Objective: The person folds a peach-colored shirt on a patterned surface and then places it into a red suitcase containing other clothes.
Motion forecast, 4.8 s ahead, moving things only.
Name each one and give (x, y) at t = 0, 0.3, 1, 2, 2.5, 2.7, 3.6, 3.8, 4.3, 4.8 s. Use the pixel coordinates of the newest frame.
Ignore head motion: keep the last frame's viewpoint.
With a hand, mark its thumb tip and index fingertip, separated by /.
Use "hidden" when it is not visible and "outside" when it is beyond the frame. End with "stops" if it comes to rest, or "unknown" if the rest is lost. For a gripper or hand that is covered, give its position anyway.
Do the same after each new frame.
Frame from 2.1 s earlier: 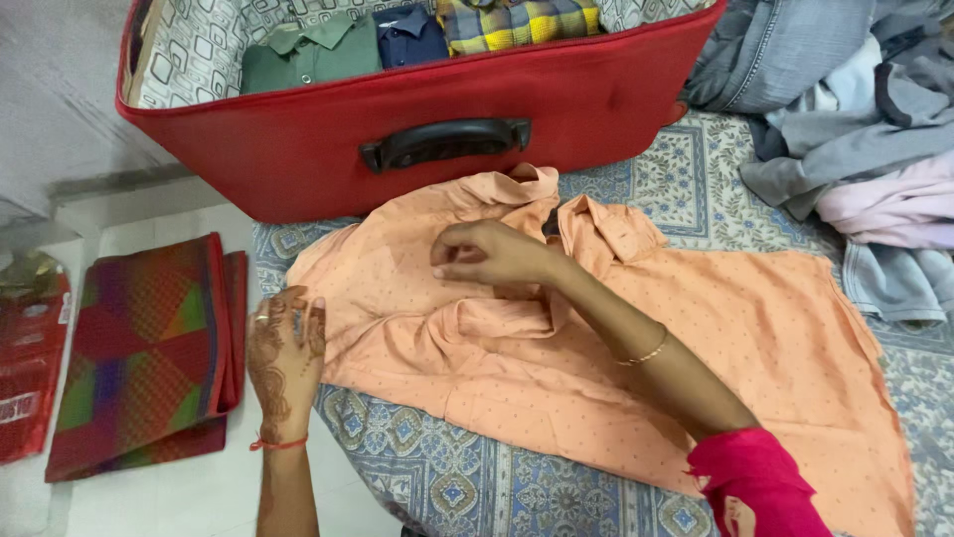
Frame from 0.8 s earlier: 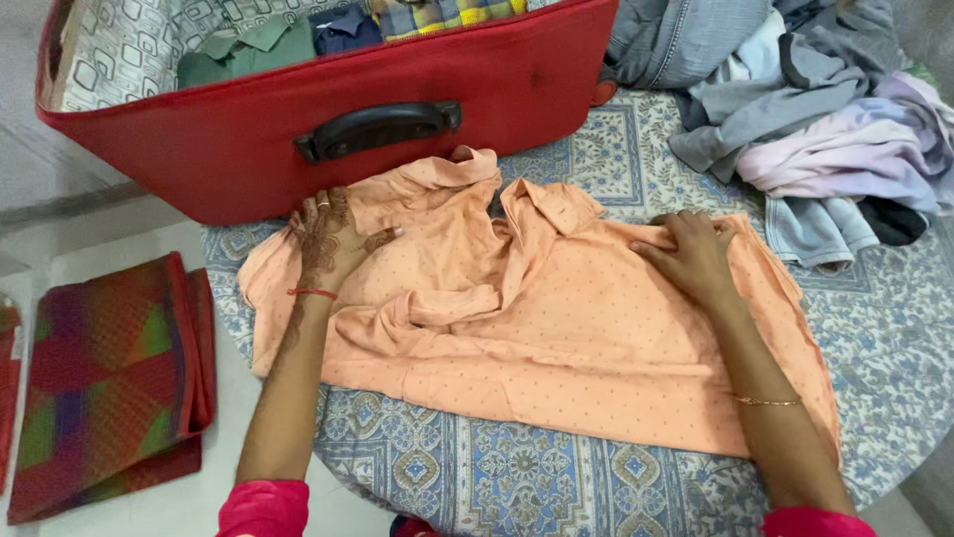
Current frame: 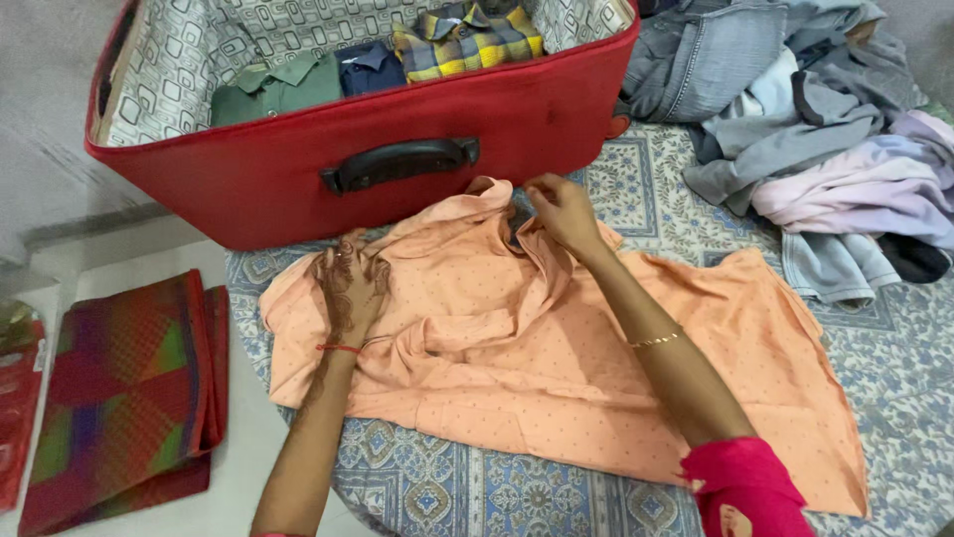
left hand: (384, 259)/(364, 236) (375, 262)/(368, 259) (357, 273)/(358, 264) (353, 274)/(335, 247) (335, 260)/(317, 246) (337, 265)/(320, 241) (475, 339)/(512, 323) (475, 351)/(519, 329) (462, 385)/(502, 372) (361, 346)/(355, 338)
right hand: (532, 190)/(531, 185) (491, 224)/(480, 224) (447, 248)/(451, 228) (525, 202)/(537, 199) (507, 217)/(503, 213) (542, 184)/(533, 180) (590, 260)/(562, 232) (569, 272)/(531, 245) (558, 211)/(554, 164) (584, 232)/(574, 214)

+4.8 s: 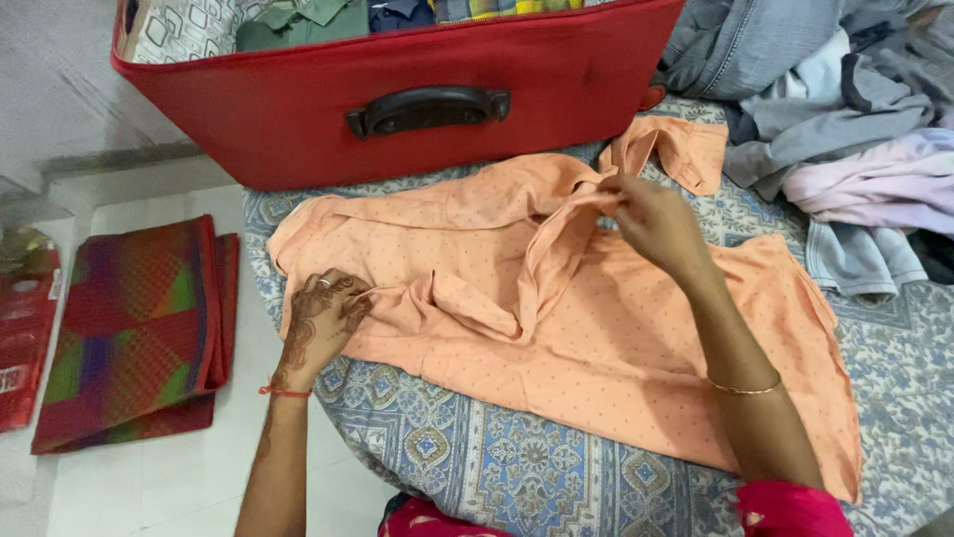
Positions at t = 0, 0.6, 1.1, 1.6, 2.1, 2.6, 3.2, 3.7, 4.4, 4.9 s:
left hand: (374, 300)/(368, 291) (351, 291)/(361, 272) (366, 278)/(363, 274) (362, 272)/(359, 275) (360, 267)/(360, 269) (365, 279)/(359, 272) (368, 288)/(357, 277) (358, 309)/(354, 282) (347, 318)/(361, 300) (453, 273)/(437, 270)
right hand: (611, 205)/(603, 186) (756, 253)/(741, 253) (667, 292)/(643, 263) (701, 266)/(698, 251) (707, 323)/(698, 303) (701, 239)/(707, 221) (728, 299)/(733, 283) (729, 304)/(727, 277) (747, 480)/(745, 446) (748, 391)/(744, 347)

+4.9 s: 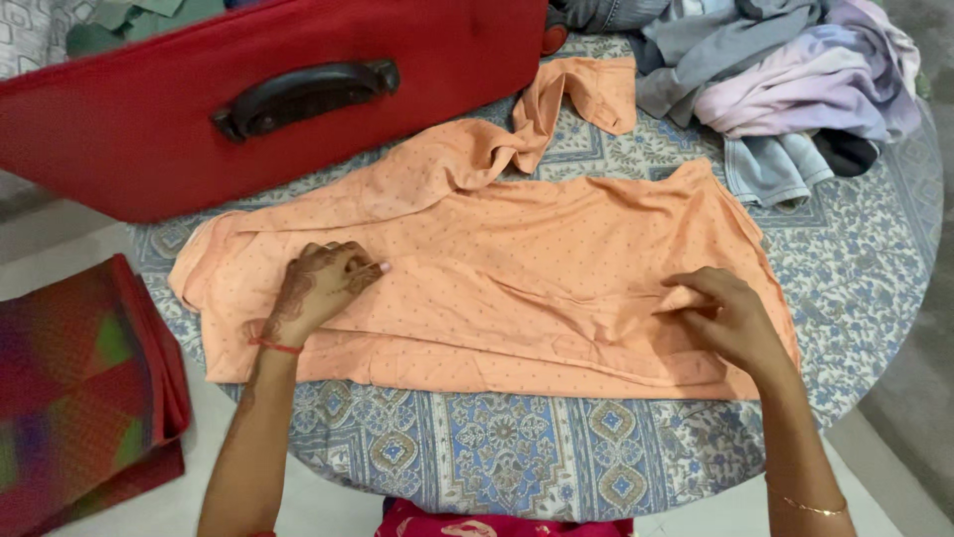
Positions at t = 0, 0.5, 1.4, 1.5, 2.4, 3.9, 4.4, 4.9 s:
left hand: (381, 267)/(366, 268) (379, 272)/(370, 261) (295, 299)/(289, 307) (292, 301)/(286, 307) (252, 322)/(231, 314) (382, 315)/(367, 265) (473, 318)/(474, 302) (619, 360)/(631, 330)
right hand: (691, 319)/(680, 278) (609, 268)/(595, 253) (416, 240)/(405, 234) (416, 242)/(404, 232) (387, 348)/(361, 301) (443, 343)/(436, 288) (707, 332)/(702, 306) (711, 354)/(733, 318)

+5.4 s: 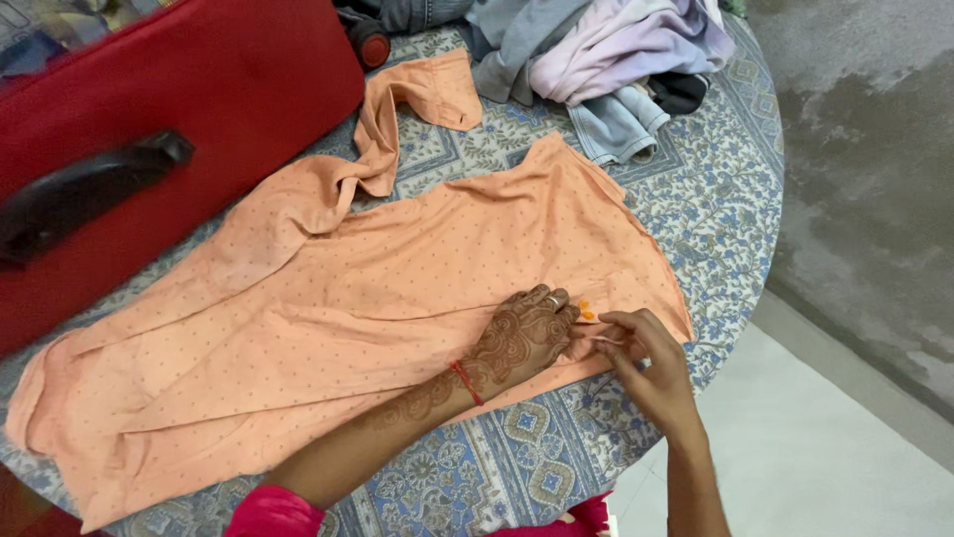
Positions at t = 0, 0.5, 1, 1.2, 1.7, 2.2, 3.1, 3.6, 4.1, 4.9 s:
peach dotted long-sleeved shirt: (373, 321) (370, 320) (375, 311) (380, 314) (379, 306) (379, 311) (359, 346) (351, 365) (352, 361) (368, 350)
left hand: (564, 341)/(570, 316) (507, 301)/(512, 283) (386, 215)/(378, 189) (381, 207)/(363, 186) (339, 182)/(331, 167) (341, 201)/(327, 167) (283, 316)/(308, 291) (355, 376)/(365, 334) (486, 336)/(505, 279) (429, 335)/(435, 284)
right hand: (606, 346)/(603, 317) (587, 288)/(583, 254) (557, 147)/(570, 129) (552, 140)/(556, 130) (553, 124)/(552, 117) (535, 130)/(528, 120) (622, 242)/(620, 226) (642, 253)/(642, 253) (619, 198)/(637, 208) (519, 267)/(562, 203)

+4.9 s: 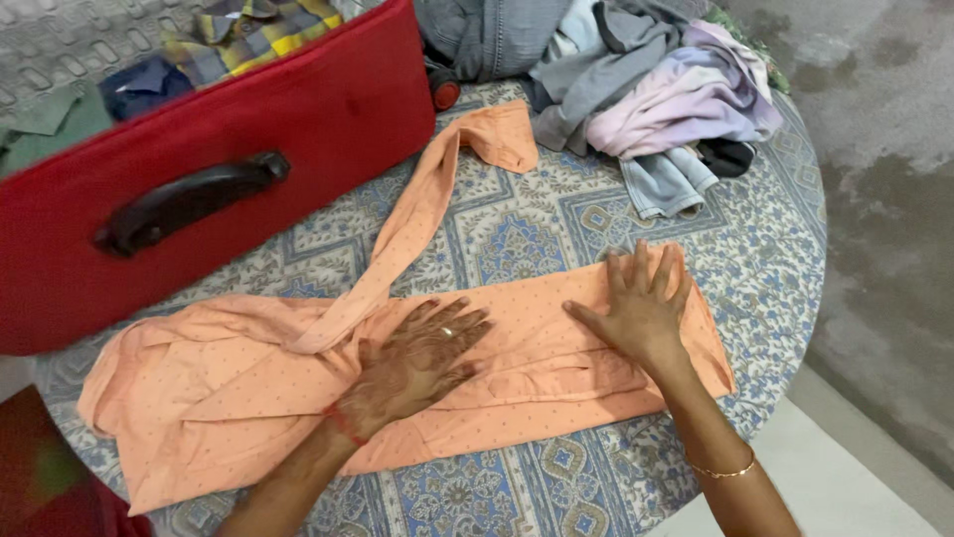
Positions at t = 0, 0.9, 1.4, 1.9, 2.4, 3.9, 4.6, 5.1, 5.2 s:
peach dotted long-sleeved shirt: (417, 376) (427, 372) (424, 385) (414, 392) (436, 380) (447, 373) stops
left hand: (481, 368)/(488, 319) (243, 338)/(247, 327) (262, 347)/(262, 327) (188, 353)/(193, 320) (159, 351)/(164, 338) (169, 336)/(149, 325) (152, 319)/(125, 308) (169, 314)/(137, 302) (170, 317)/(147, 306)
right hand: (566, 310)/(611, 252) (382, 256)/(379, 183) (322, 324)/(296, 316) (378, 311)/(363, 312) (345, 374)/(314, 352) (345, 359)/(349, 342) (312, 413)/(310, 381) (332, 380)/(295, 344) (354, 398)/(304, 351)

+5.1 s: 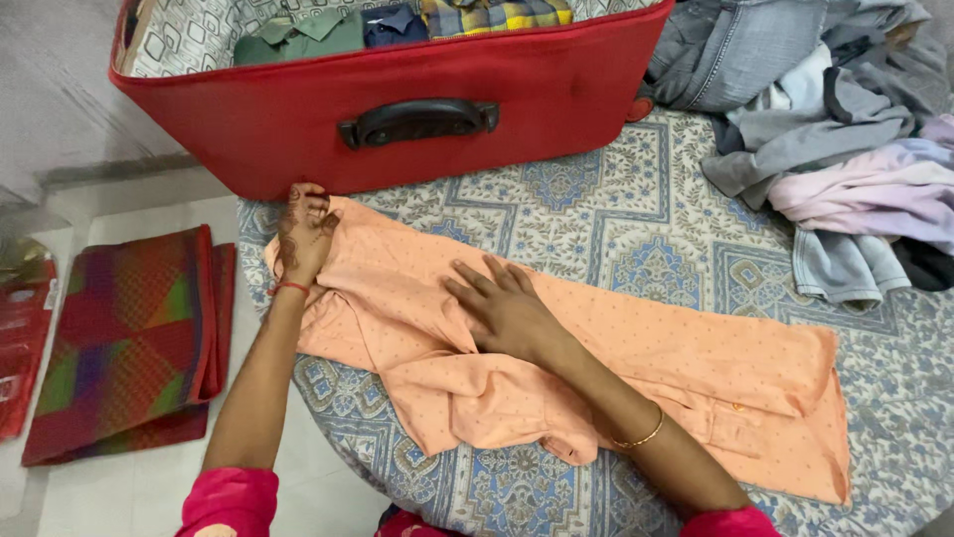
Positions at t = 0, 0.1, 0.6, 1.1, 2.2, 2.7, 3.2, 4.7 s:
left hand: (342, 212)/(325, 194) (344, 215)/(332, 199) (386, 342)/(394, 324) (396, 428)/(425, 352) (385, 346)/(399, 327) (396, 326)/(390, 318) (446, 266)/(435, 263) (405, 250)/(398, 253)
right hand: (465, 321)/(447, 277) (472, 345)/(447, 287) (548, 402)/(543, 371) (687, 432)/(673, 397) (708, 460)/(713, 397) (736, 444)/(738, 427) (780, 369)/(784, 351) (517, 402)/(510, 387)

